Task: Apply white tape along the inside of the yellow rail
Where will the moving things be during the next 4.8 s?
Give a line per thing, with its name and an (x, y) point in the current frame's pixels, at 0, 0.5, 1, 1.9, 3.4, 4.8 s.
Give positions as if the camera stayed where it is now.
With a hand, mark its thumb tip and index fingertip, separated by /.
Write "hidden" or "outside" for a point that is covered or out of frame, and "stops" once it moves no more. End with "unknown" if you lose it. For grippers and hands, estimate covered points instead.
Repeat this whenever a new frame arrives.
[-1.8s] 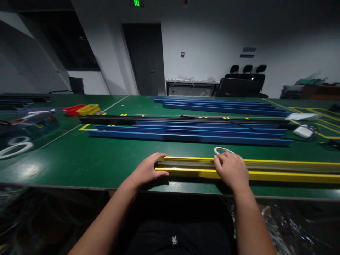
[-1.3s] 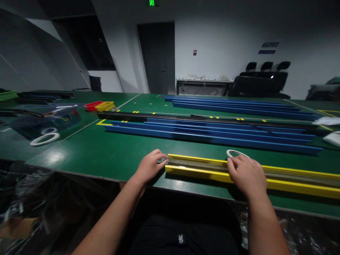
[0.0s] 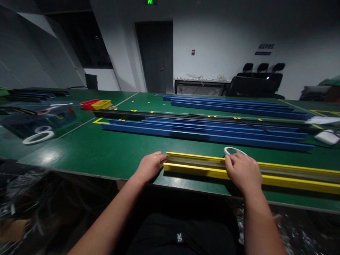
long yellow rail: (265, 175) (264, 174) (264, 174) (264, 174) (266, 175) (305, 186)
white tape roll: (235, 152) (235, 152) (235, 153) (235, 152) (236, 152) (214, 188)
left hand: (165, 161)/(167, 162) (166, 160)/(167, 161) (165, 160)/(167, 159) (166, 161)/(167, 159) (166, 162)/(167, 163) (208, 165)/(206, 162)
right hand: (228, 157)/(228, 162) (228, 157)/(228, 162) (227, 157)/(228, 162) (228, 157)/(228, 162) (228, 157)/(229, 162) (213, 175)/(207, 159)

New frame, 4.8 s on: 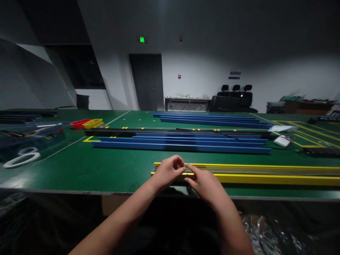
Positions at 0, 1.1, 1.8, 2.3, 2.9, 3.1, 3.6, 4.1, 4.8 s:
long yellow rail: (246, 174) (250, 176) (231, 174) (230, 175) (223, 177) (220, 177) (220, 177) (223, 178) (193, 179)
white tape roll: (191, 188) (212, 183) (209, 192) (209, 188) (205, 186) (205, 190) (203, 185) (207, 187) (205, 190)
left hand: (185, 168)/(184, 167) (177, 182)/(175, 167) (168, 181)/(166, 166) (193, 185)/(185, 169) (169, 186)/(168, 168) (161, 184)/(161, 167) (184, 186)/(178, 170) (189, 187)/(183, 171) (163, 186)/(163, 169)
right hand: (190, 177)/(186, 165) (211, 169)/(206, 170) (203, 176)/(203, 179) (207, 173)/(203, 174) (202, 175)/(199, 173) (204, 177)/(195, 169) (199, 173)/(200, 173) (203, 173)/(200, 173) (200, 176)/(197, 175)

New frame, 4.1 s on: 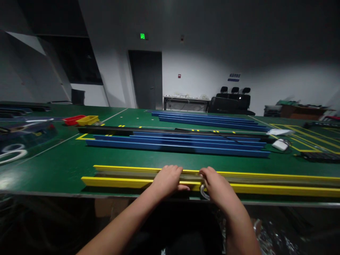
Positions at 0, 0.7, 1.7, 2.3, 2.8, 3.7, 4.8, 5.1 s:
long yellow rail: (223, 182) (193, 182) (191, 181) (184, 182) (171, 181) (162, 181) (158, 179) (154, 179)
white tape roll: (207, 191) (205, 194) (209, 197) (210, 197) (207, 194) (211, 196) stops
small white flat scraper: hidden (187, 180) (194, 180) (196, 181) (193, 181) (201, 180) stops
left hand: (188, 191)/(181, 173) (161, 189)/(160, 171) (195, 192)/(186, 175) (182, 191)/(177, 175) (160, 188)/(160, 171) (197, 193)/(189, 178) (160, 188)/(160, 170) (172, 188)/(170, 172)
right hand: (203, 177)/(199, 176) (200, 179)/(197, 178) (201, 179)/(200, 180) (202, 180)/(202, 179) (203, 179)/(199, 180) (209, 180)/(201, 178) (209, 180)/(202, 179) (205, 179)/(204, 180)

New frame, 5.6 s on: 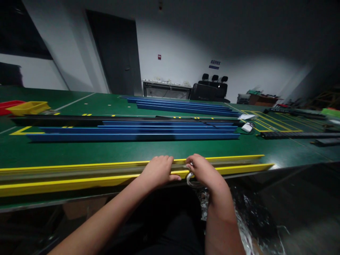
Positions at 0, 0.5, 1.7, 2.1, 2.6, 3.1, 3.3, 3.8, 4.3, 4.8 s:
long yellow rail: (130, 174) (118, 175) (123, 177) (112, 179) (102, 180) (108, 180) (109, 180) (90, 182) (73, 183) (80, 181)
left hand: (181, 179)/(172, 165) (156, 180)/(154, 163) (176, 181)/(170, 166) (156, 184)/(155, 166) (143, 183)/(143, 165) (180, 183)/(172, 167) (177, 183)/(171, 167) (151, 185)/(150, 167) (130, 183)/(131, 163) (154, 181)/(153, 161)

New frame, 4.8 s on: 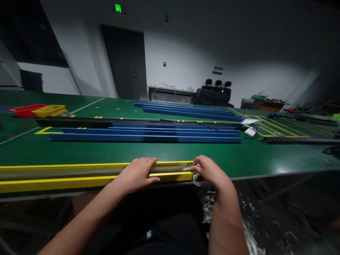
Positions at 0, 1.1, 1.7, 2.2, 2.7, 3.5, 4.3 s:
long yellow rail: (96, 175) (98, 176) (99, 174) (100, 175) (102, 175) (80, 175) (73, 176)
white tape roll: (199, 179) (200, 178) (199, 154) (192, 149) stops
small white flat scraper: (188, 169) (192, 172) (200, 148) (188, 148) (214, 176) hidden hidden
left hand: (158, 179)/(158, 161) (160, 181)/(159, 165) (160, 180)/(157, 167) (160, 180)/(157, 167) (160, 180)/(157, 167) (159, 181)/(156, 167) (132, 182)/(133, 165)
right hand: (193, 166)/(193, 167) (196, 165)/(194, 165) (199, 147)/(198, 147) (192, 144)/(189, 144) (217, 169)/(217, 174) unknown

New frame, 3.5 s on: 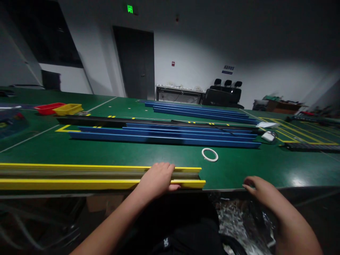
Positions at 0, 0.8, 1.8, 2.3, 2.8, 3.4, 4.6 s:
long yellow rail: (101, 177) (95, 178) (114, 177) (100, 178) (89, 177) (93, 173) (18, 107)
white tape roll: (210, 154) (210, 154) (218, 157) (201, 154) stops
left hand: (177, 187)/(174, 171) (150, 186)/(149, 168) (185, 188)/(177, 172) (170, 186)/(172, 168) (168, 195)/(170, 198) (124, 174)/(133, 170) (79, 130)/(81, 122)

